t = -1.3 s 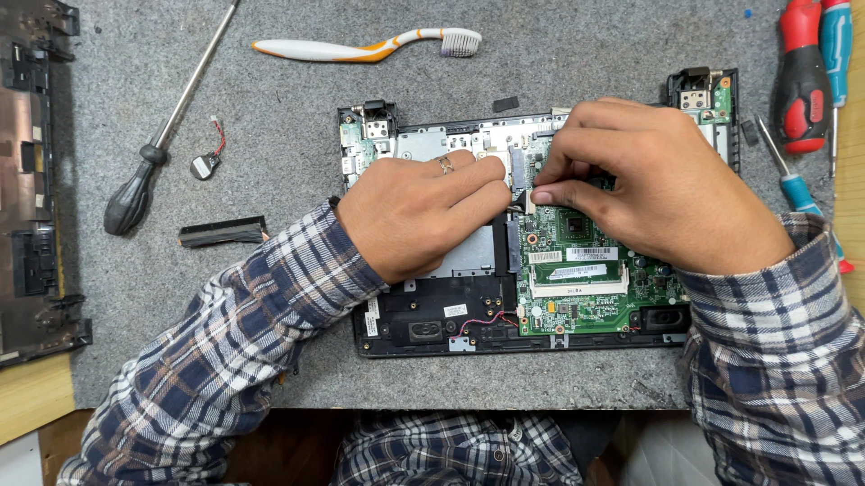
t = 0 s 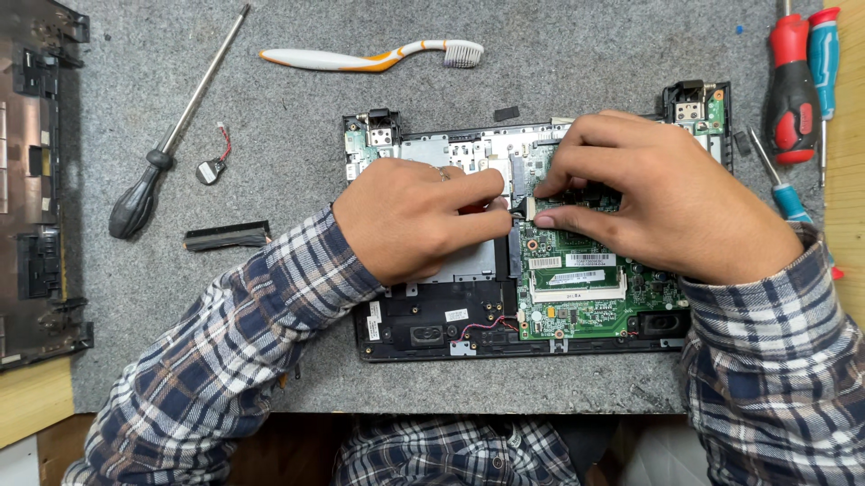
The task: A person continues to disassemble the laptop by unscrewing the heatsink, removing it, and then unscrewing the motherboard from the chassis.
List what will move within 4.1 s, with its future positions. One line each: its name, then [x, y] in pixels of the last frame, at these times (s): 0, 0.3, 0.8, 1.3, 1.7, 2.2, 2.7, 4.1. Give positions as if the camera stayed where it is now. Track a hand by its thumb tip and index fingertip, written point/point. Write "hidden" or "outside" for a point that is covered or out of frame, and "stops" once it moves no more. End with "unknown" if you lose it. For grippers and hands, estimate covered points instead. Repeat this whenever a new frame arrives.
small red-handled pointed tool: [473, 209] [481, 206] [453, 180] [420, 148] [388, 119] [386, 102] [395, 108] [419, 101]
thin grey cable with black connector: [519, 209] [522, 209] [497, 211] [472, 213] [455, 206] stops
left hand: [480, 215]/[485, 217] [484, 212]/[490, 213] [477, 217]/[508, 209] [474, 185]/[473, 179] [414, 111]/[425, 103] [406, 95]/[412, 95] [410, 103]/[418, 97] [424, 100]/[429, 95]
right hand: [537, 222]/[555, 198] [537, 217]/[557, 206] [535, 215]/[555, 203] [540, 205]/[543, 196] [527, 224]/[505, 201] [520, 222]/[519, 207] [524, 222]/[512, 195] [529, 195]/[526, 181]

